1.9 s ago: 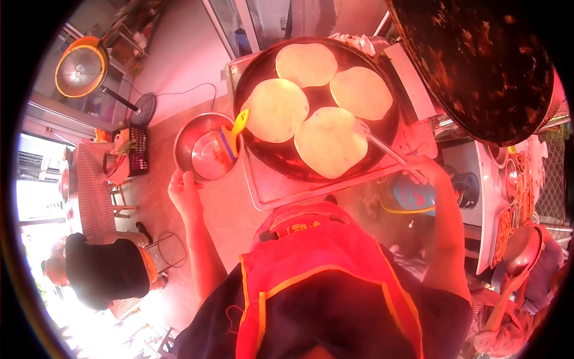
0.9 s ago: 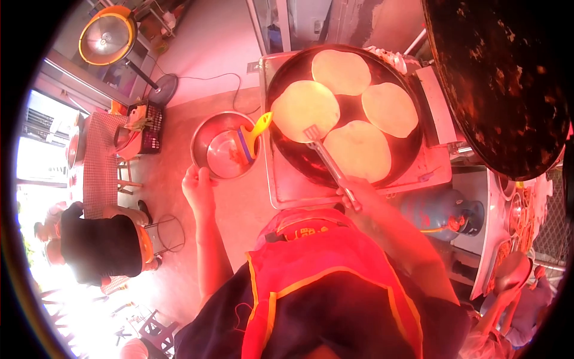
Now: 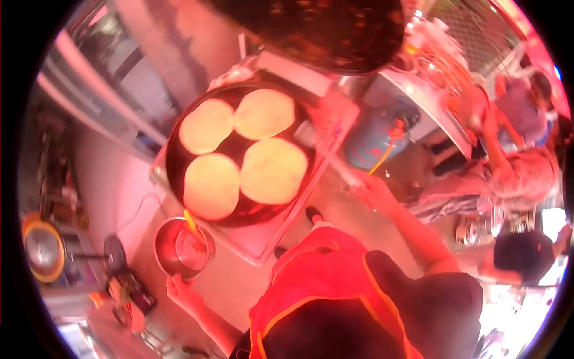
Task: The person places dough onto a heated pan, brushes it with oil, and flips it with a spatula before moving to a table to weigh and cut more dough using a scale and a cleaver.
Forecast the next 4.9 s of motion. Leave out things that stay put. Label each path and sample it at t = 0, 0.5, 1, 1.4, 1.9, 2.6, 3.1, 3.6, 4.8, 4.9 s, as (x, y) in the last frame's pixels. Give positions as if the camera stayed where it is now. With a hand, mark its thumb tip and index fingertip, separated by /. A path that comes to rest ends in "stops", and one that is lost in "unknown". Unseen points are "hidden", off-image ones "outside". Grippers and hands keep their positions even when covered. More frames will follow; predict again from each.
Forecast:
steel oil bowl: (184, 249) (218, 199) (261, 163) (273, 155) (242, 193) (198, 218) (201, 217) (212, 199) (202, 180) (202, 180)
yellow-handled brush: (194, 230) (194, 230) (194, 230) (264, 163) (267, 157) (287, 121) (310, 156) (288, 158) (253, 133) (250, 131)
metal tongs: (330, 158) (429, 101) (429, 101) (429, 101) (429, 101) (429, 101) (429, 101) (429, 101) hidden hidden
left hand: (176, 275)/(181, 276) (206, 230)/(211, 233) (252, 190)/(259, 193) (260, 181)/(260, 179) (226, 212)/(227, 219) (192, 245)/(190, 241) (193, 245)/(193, 242) (201, 225)/(202, 225) (196, 201)/(198, 206) (196, 201)/(198, 207)
right hand: (355, 189)/(353, 181) (429, 122)/(435, 118) (416, 101)/(418, 97) (298, 136)/(295, 116) (249, 167)/(248, 168) (277, 122)/(280, 119) (288, 151)/(291, 149) (274, 152)/(274, 147) (239, 101)/(246, 100) (229, 119)/(234, 119)

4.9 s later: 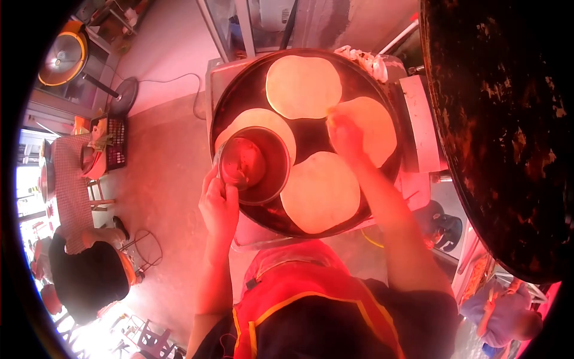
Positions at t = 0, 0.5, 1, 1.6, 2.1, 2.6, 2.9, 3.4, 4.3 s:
steel oil bowl: (252, 166) (249, 170) (256, 171) (230, 144) (202, 161) (194, 173) (188, 180) (189, 189) (171, 216)
yellow-handled brush: (332, 117) (357, 123) (385, 133) (310, 110) (332, 93) (347, 81) (265, 118) (228, 168) (294, 148)
left hand: (228, 183)/(225, 192) (223, 188)/(219, 199) (231, 185)/(230, 179) (209, 164)/(208, 161) (186, 189)/(188, 190) (179, 201)/(180, 207) (175, 205)/(175, 200) (175, 212)/(172, 205) (161, 242)/(160, 233)
right hand: (334, 115)/(338, 119) (373, 150)/(378, 149) (387, 132)/(387, 130) (319, 105)/(315, 106) (301, 60)/(305, 60) (339, 77)/(341, 82) (259, 119)/(262, 116) (224, 164)/(226, 162) (288, 145)/(292, 149)

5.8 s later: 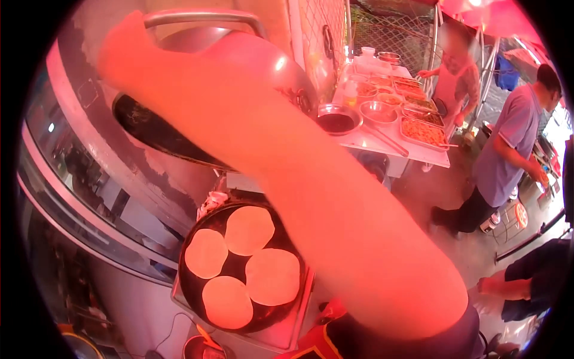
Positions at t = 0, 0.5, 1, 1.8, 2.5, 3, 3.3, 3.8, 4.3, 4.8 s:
steel oil bowl: hidden hidden outside outside (96, 327) (80, 307) (76, 305) (66, 305) (70, 314) (70, 314)
large hinged griddle lid: hidden hidden (197, 240) (223, 270) hidden hidden hidden hidden hidden hidden

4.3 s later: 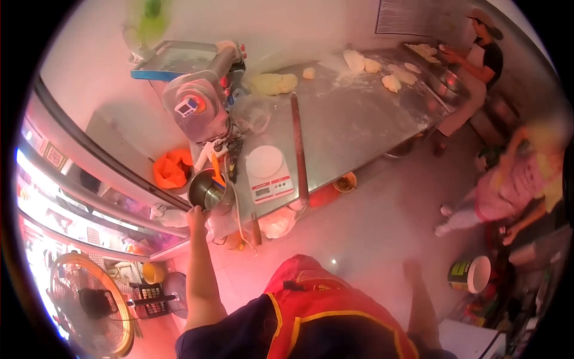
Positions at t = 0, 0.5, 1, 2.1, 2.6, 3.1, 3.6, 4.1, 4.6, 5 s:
long wooden rolling pin: (299, 148) (299, 148) (298, 143) (263, 164) (281, 170) (254, 174) (259, 175) stops
white digital kitchen scale: (269, 173) (269, 173) (269, 173) (271, 172) (325, 144) (312, 132) (306, 131) stops
left hand: (201, 204)/(202, 212) (266, 174)/(258, 176) (306, 162)/(297, 160) (268, 184)/(259, 183) (284, 191)/(276, 192) (267, 165)/(258, 162) (302, 149)/(294, 148) (311, 145)/(299, 145) (254, 183)/(248, 186) (249, 178)/(243, 177)
right hand: (403, 263)/(405, 264) (389, 175)/(388, 174) (366, 117)/(362, 117) (283, 169)/(282, 171) (340, 138)/(335, 136) (326, 123)/(322, 123) (351, 114)/(347, 110) (352, 107)/(348, 103) (339, 124)/(333, 120) (338, 126)/(333, 121)

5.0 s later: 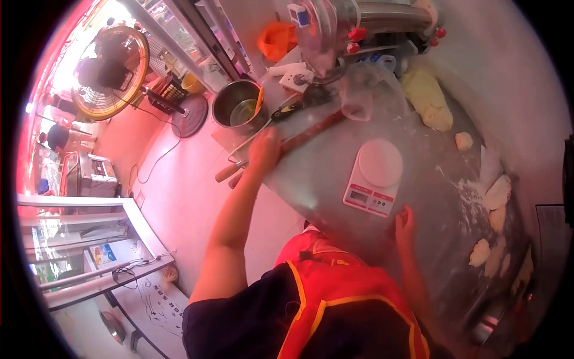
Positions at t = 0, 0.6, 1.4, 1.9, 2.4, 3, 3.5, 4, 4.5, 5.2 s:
white digital kitchen scale: (375, 176) (375, 176) (375, 176) (375, 176) (375, 176) (376, 176) (345, 157) (348, 157) (358, 161) (369, 149)
cleaver with wooden handle: (246, 162) (256, 156) hidden hidden (439, 228) (417, 215) (393, 199) (417, 227) (435, 234) (445, 251)
left hand: (276, 140)/(275, 132) (242, 169)/(239, 165) (290, 199)/(287, 187) (340, 196)/(339, 184) (292, 147)/(289, 138) (362, 188)/(351, 176) (340, 175)/(319, 151) (345, 183)/(322, 154) (357, 186)/(348, 162) (465, 151)/(463, 133)
right hand: (399, 216)/(405, 206) (397, 215)/(405, 205) (400, 206)/(402, 199) (398, 214)/(390, 214) (425, 246)/(421, 251) (421, 237)/(419, 238) (399, 220)/(396, 220) (415, 248)/(413, 249) (432, 256)/(430, 257) (439, 271)/(434, 272)

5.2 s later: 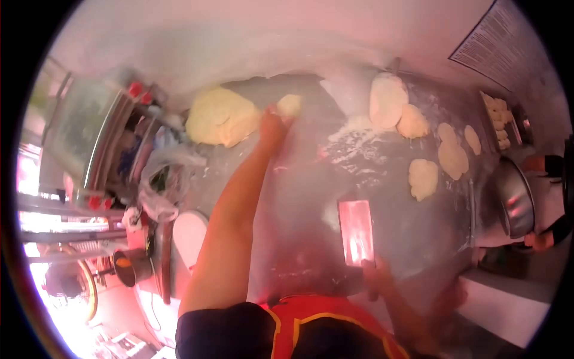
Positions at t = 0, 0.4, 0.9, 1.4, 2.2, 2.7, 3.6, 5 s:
cleaver with wooden handle: (357, 236) (375, 228) (367, 212) (369, 219) (263, 166) (240, 170) (269, 163) (212, 123)
small lump of dough: (289, 106) (292, 105) (330, 137) (319, 109) (309, 109) stops
left hand: (292, 119)/(276, 105) (298, 97)/(288, 95) (329, 140)/(331, 120) (323, 114)/(320, 102) (281, 221)/(273, 218) (263, 225)/(257, 226) (290, 228)/(287, 219) (254, 142)/(256, 131)
right hand: (364, 263)/(366, 263) (377, 252)/(375, 257) (369, 237)/(370, 244) (370, 243)/(368, 248) (374, 117)/(384, 107) (356, 210)/(360, 190) (262, 194)/(267, 194) (229, 113)/(235, 106)

